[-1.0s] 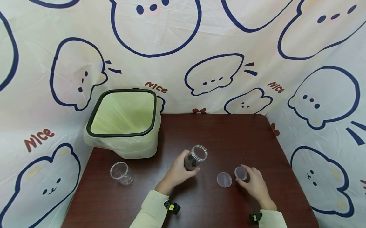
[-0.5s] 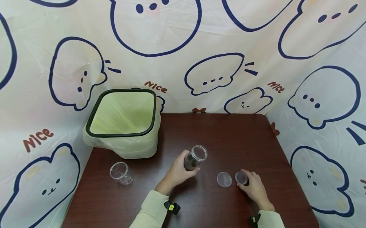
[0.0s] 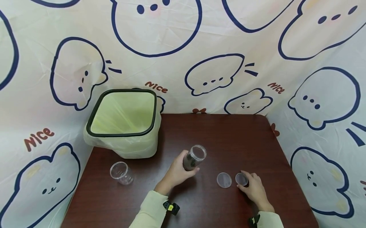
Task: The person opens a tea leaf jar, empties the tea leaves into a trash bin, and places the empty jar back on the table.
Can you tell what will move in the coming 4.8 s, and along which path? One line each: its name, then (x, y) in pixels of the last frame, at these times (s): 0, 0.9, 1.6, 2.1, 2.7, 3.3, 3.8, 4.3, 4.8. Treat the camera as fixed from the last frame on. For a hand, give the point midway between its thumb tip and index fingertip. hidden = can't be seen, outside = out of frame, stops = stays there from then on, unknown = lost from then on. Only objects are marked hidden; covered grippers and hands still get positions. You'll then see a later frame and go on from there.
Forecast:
clear tea leaf jar: (194, 158) (185, 153) (167, 150) (152, 152) (136, 152) (120, 152) (112, 153) (107, 154) (101, 153)
left hand: (193, 163) (184, 158) (168, 154) (153, 156) (138, 155) (122, 156) (112, 156) (107, 155) (100, 154)
right hand: (236, 178) (239, 168) (229, 148) (219, 136) (194, 125) (172, 123) (158, 128) (149, 125) (147, 128)

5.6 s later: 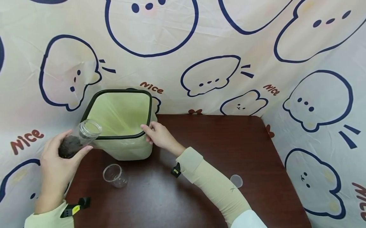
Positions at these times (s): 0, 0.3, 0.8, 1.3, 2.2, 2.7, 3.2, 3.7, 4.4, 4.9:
clear tea leaf jar: (79, 139) (77, 135) (76, 130) (75, 126) (74, 123) (75, 124) (76, 126) (77, 125) (79, 125) (81, 125)
left hand: (77, 139) (74, 135) (72, 130) (69, 127) (66, 123) (67, 123) (69, 123) (69, 124) stops

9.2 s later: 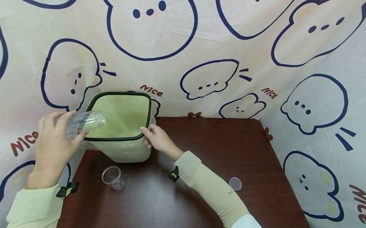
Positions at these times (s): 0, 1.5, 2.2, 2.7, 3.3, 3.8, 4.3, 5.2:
clear tea leaf jar: (83, 123) (84, 141) (92, 153) (105, 161) (119, 169) (131, 174) (137, 176) (141, 176)
left hand: (76, 123) (85, 142) (96, 154) (108, 159) (121, 167) (131, 172) (138, 175) (141, 174)

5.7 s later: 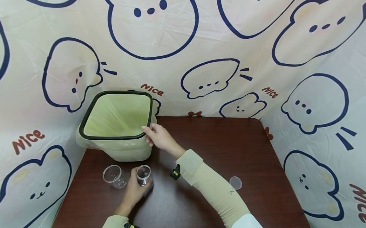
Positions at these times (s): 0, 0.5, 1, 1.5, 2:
left hand: (143, 174) (143, 173) (143, 172) (140, 171) (139, 168)

